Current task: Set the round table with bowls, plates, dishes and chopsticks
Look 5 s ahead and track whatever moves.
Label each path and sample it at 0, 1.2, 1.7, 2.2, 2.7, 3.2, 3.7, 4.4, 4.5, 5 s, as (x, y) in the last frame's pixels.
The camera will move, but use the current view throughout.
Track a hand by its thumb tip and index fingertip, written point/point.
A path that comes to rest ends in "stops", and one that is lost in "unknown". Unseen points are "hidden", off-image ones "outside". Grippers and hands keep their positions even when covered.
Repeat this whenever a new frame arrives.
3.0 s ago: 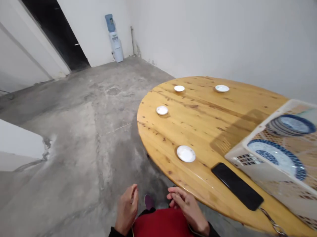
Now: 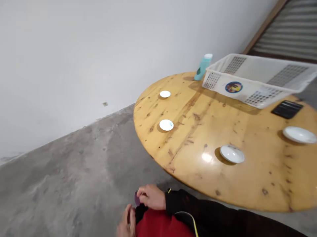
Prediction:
small white dish: (165, 94) (165, 94) (165, 94) (168, 91) (167, 117) (166, 127) (168, 127) (163, 125) (159, 127) (150, 126)
left hand: (130, 213)/(132, 207) (139, 117)/(141, 121) (157, 93)/(155, 96) (166, 89)/(165, 91) (164, 109)/(162, 110) (164, 118)/(161, 120) (166, 117)/(162, 118) (162, 117)/(160, 118) (159, 119)/(157, 120) (150, 120)/(150, 123)
right hand: (142, 200)/(136, 202) (144, 136)/(142, 138) (148, 122)/(148, 128) (152, 119)/(151, 124) (169, 119)/(168, 123) (169, 125)/(170, 127) (170, 126)/(174, 129) (165, 125)/(164, 126) (161, 127)/(160, 128) (151, 128)/(152, 128)

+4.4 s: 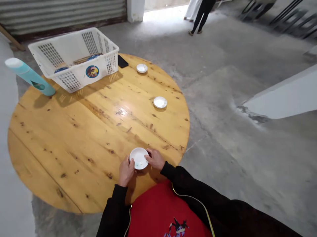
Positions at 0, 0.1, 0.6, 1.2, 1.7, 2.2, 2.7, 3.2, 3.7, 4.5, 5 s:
small white dish: (139, 158) (142, 165) (146, 182) (218, 172) (209, 141) (183, 110) (165, 101) (161, 104) (162, 104) (195, 93) (205, 75)
left hand: (132, 159)/(133, 163) (136, 165)/(137, 167) (146, 183)/(143, 180) (223, 172)/(216, 175) (208, 140)/(207, 143) (180, 110)/(180, 112) (163, 104)/(161, 104) (160, 105)/(155, 106) (160, 105)/(160, 107) (194, 91)/(194, 95) (204, 75)/(206, 78)
right hand: (146, 156)/(147, 158) (149, 162)/(150, 164) (154, 178)/(152, 177) (223, 169)/(218, 169) (216, 137)/(211, 138) (187, 106)/(186, 109) (169, 96)/(166, 99) (164, 99)/(160, 100) (164, 100)/(163, 102) (196, 87)/(192, 89) (208, 70)/(203, 73)

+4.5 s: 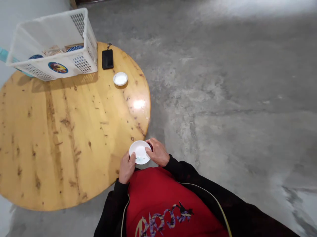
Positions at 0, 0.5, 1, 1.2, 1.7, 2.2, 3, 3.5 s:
small white dish: (140, 152) (181, 136) (166, 103) (151, 91) (128, 77) (121, 80) (119, 83) (120, 84)
left hand: (135, 151)/(136, 155) (172, 137)/(174, 142) (158, 105)/(161, 108) (145, 93)/(145, 94) (123, 81)/(123, 81) (119, 84)/(118, 86) (117, 85)/(114, 87) (117, 82)/(118, 88)
right hand: (146, 147)/(144, 145) (187, 131)/(182, 130) (169, 97)/(166, 99) (154, 85)/(152, 87) (130, 72)/(129, 75) (122, 75)/(120, 78) (119, 78)/(118, 80) (121, 80)/(121, 82)

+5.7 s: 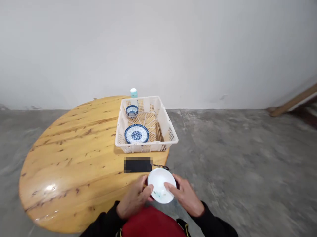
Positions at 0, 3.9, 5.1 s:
small white dish: (161, 185) hidden (151, 112)

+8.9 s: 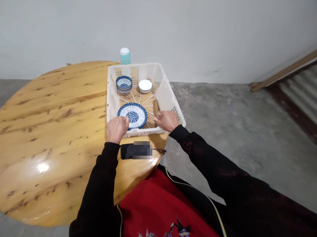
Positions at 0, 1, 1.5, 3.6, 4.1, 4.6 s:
blue and white patterned plates: (132, 117) (132, 117) (132, 117) (133, 121) (137, 126) (146, 134)
right hand: (156, 118)/(159, 121) (158, 120)/(159, 123) (158, 119)/(160, 123) (139, 118)/(139, 118) unknown

